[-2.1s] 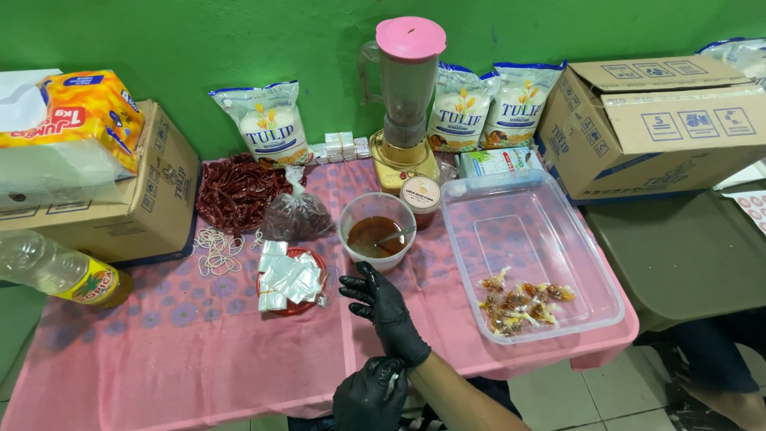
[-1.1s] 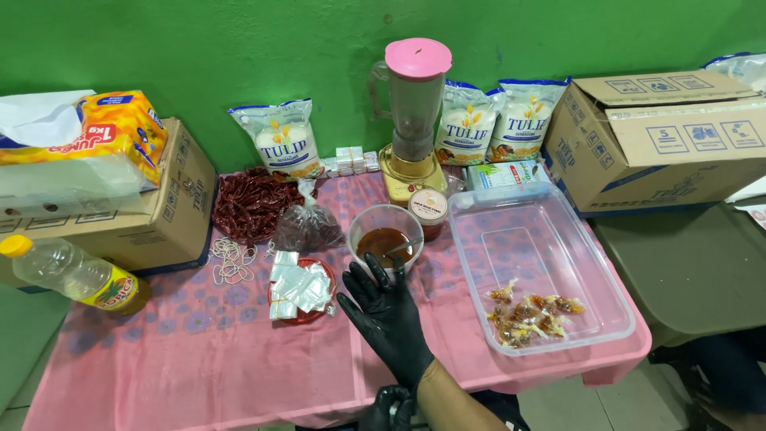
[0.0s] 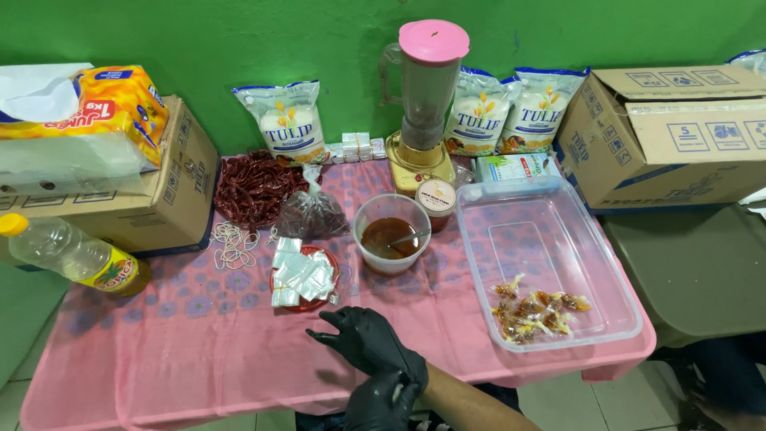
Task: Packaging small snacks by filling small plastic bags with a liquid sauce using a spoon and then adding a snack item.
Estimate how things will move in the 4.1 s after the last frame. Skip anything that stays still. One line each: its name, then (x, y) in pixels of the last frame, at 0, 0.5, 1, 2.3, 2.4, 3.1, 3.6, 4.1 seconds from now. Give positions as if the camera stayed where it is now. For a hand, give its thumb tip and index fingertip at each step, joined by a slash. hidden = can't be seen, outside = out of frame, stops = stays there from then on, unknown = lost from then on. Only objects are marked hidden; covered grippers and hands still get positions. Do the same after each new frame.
crumpled white tissue: hidden (276, 314) (240, 298) (234, 304) stops
small clear plastic bag: hidden hidden (331, 289) (426, 330) (430, 327) (408, 285) (411, 292) (416, 284)
left hand: (409, 381)/(407, 378) (271, 299)/(277, 289) (261, 296)/(232, 280) (390, 322)/(398, 320) (392, 325)/(403, 322) (375, 283)/(389, 288) (386, 323)/(399, 323) (373, 311)/(390, 314)
right hand: (321, 336)/(326, 316) (347, 310)/(341, 288) (352, 289)/(344, 290) (454, 284)/(448, 307) (457, 283)/(452, 302) (488, 260)/(461, 256) (429, 281)/(412, 274) (437, 272)/(431, 274)

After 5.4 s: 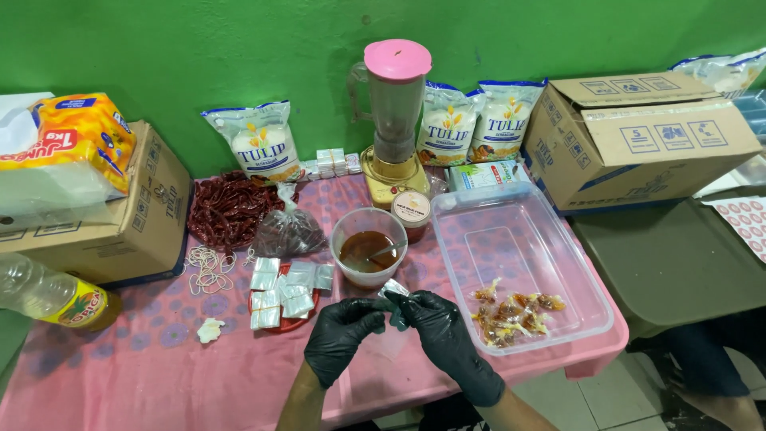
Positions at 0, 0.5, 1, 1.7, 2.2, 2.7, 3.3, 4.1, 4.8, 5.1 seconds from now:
small clear plastic bag: (391, 302) (371, 306) (385, 319) (388, 316) (400, 327) (382, 322) (392, 298) (375, 301) (381, 315) (376, 314)
left hand: (383, 316)/(386, 304) (362, 309)/(366, 301) (376, 320)/(379, 319) (373, 316)/(384, 312) (386, 317)/(390, 312) (368, 300)/(375, 307) (358, 295)/(355, 279) (371, 300)/(373, 298) (382, 319)/(379, 312) (368, 310)/(369, 304)
right hand: (405, 301)/(393, 311) (420, 283)/(413, 267) (392, 307)/(376, 296) (396, 302)/(388, 295) (409, 299)/(411, 271) (383, 321)/(376, 321) (393, 310)/(383, 303) (382, 304)/(388, 289) (391, 302)/(395, 320) (374, 313)/(372, 318)

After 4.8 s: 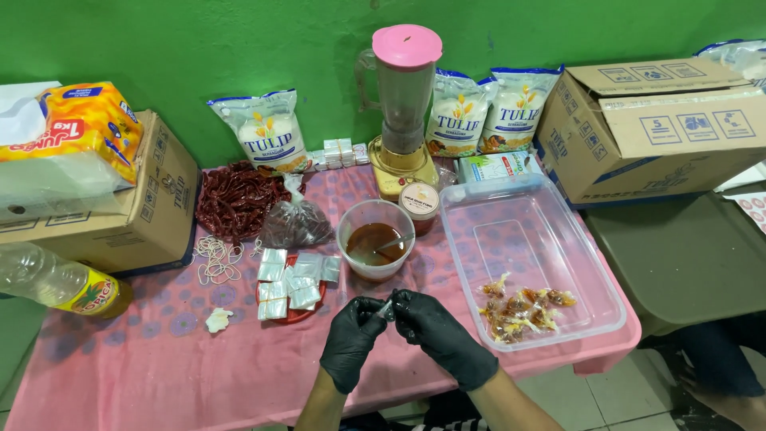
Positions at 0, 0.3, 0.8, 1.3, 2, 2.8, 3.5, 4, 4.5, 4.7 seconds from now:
small clear plastic bag: (385, 310) (380, 309) (385, 310) (391, 302) (392, 247) (383, 239) (376, 230) (375, 233) (386, 232) (382, 231)
left hand: (386, 313)/(383, 307) (372, 305)/(373, 299) (388, 314)/(381, 305) (387, 313)/(385, 297) (389, 243)/(385, 242) (381, 225)/(377, 221) (371, 216)/(368, 215) (370, 210)/(367, 211) (377, 218)/(374, 216) (375, 218)/(371, 217)
right hand: (395, 297)/(399, 315) (377, 309)/(376, 313) (388, 308)/(391, 318) (402, 301)/(391, 291) (406, 275)/(406, 271) (401, 245)/(403, 245) (392, 234)/(397, 236) (390, 233)/(391, 232) (391, 222)/(394, 210) (388, 217)/(390, 208)

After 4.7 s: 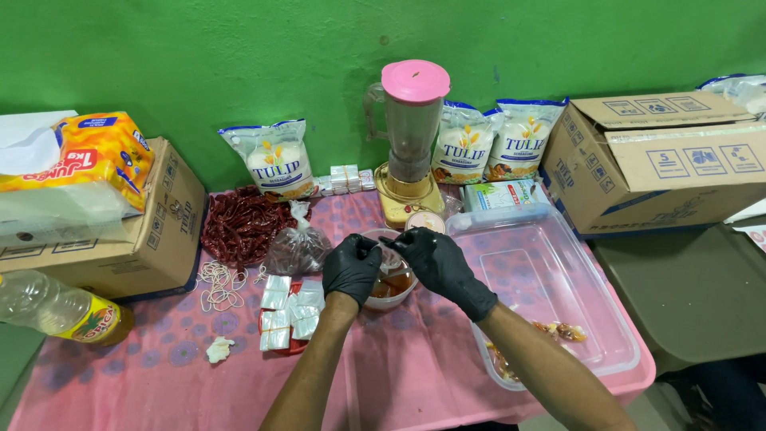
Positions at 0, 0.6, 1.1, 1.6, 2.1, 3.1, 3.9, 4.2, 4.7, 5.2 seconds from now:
small clear plastic bag: (388, 261) (373, 259) (365, 258) (361, 261) (360, 258) (356, 252) (348, 255) (365, 257) (381, 262) (388, 262)
metal spoon: (393, 279) (393, 279) (389, 268) (388, 275) (367, 284) (388, 264) (411, 263) (425, 252) (424, 242) (412, 252)
left hand: (380, 248)/(376, 245) (367, 247)/(362, 251) (358, 249)/(352, 255) (352, 249)/(348, 255) (352, 249)/(347, 253) (343, 246)/(337, 252) (335, 245)/(330, 252) (352, 249)/(347, 255) (369, 250)/(363, 254) (377, 251)/(373, 258)
right hand: (394, 248)/(396, 238) (430, 247)/(439, 241) (403, 262)/(406, 256) (403, 243)/(407, 232) (369, 261)/(369, 252) (409, 244)/(406, 256) (447, 251)/(439, 259) (466, 243)/(457, 246) (460, 231)/(455, 240) (437, 250)/(429, 255)

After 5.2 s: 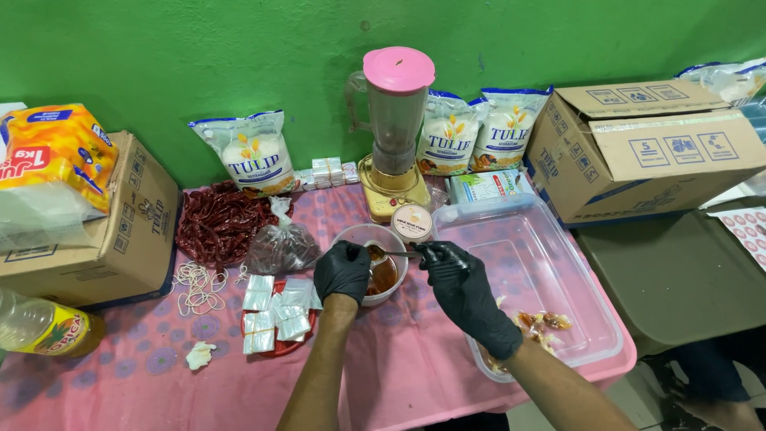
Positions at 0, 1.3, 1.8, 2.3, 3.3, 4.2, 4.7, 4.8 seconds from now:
small clear plastic bag: (373, 259) (364, 254) (346, 254) (345, 253) (342, 252) (352, 252) (366, 249) (368, 249)
metal spoon: (400, 254) (389, 267) (390, 261) (373, 273) (387, 270) (410, 235) (403, 239) (400, 242)
left hand: (362, 248)/(358, 255) (349, 247)/(352, 254) (331, 246)/(330, 255) (332, 247)/(329, 257) (328, 247)/(323, 253) (337, 245)/(334, 254) (353, 241)/(351, 249) (357, 241)/(353, 249)
right hand: (424, 248)/(416, 252) (419, 289)/(401, 272) (406, 254)/(403, 254) (376, 267)/(376, 272) (418, 256)/(414, 266) (452, 225)/(444, 231) (434, 227)/(428, 236) (428, 234)/(421, 239)

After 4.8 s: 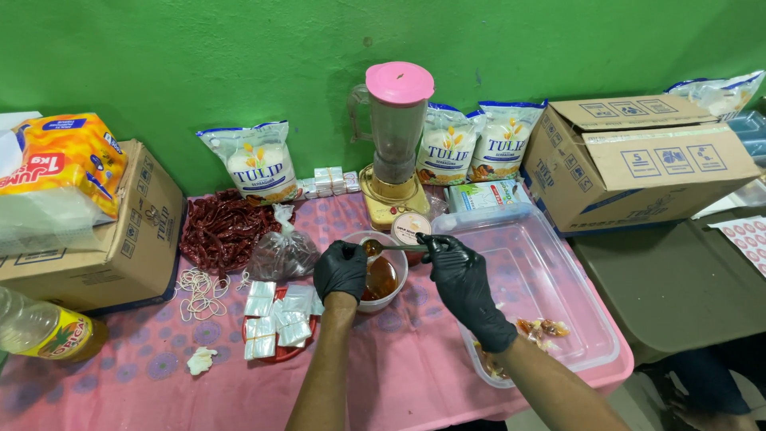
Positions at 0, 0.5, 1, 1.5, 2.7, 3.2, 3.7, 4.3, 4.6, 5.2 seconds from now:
metal spoon: (401, 248) (389, 268) (407, 252) (384, 278) stops
left hand: (358, 247)/(355, 254) (349, 247)/(353, 253) (342, 245)/(341, 253) (352, 245)/(349, 253) (380, 256)/(381, 243) (382, 257)/(375, 248) (384, 258)/(382, 251) (383, 252)/(380, 252) (380, 254)/(376, 255) (381, 256)/(378, 258)
right hand: (428, 238)/(421, 243) (420, 287)/(399, 272) (443, 250)/(435, 251) (401, 267)/(417, 221) (369, 238)/(374, 243) (380, 213)/(383, 220) (374, 234)/(385, 240) (375, 264)/(379, 224) (382, 217)/(388, 213) (388, 225)/(389, 220)

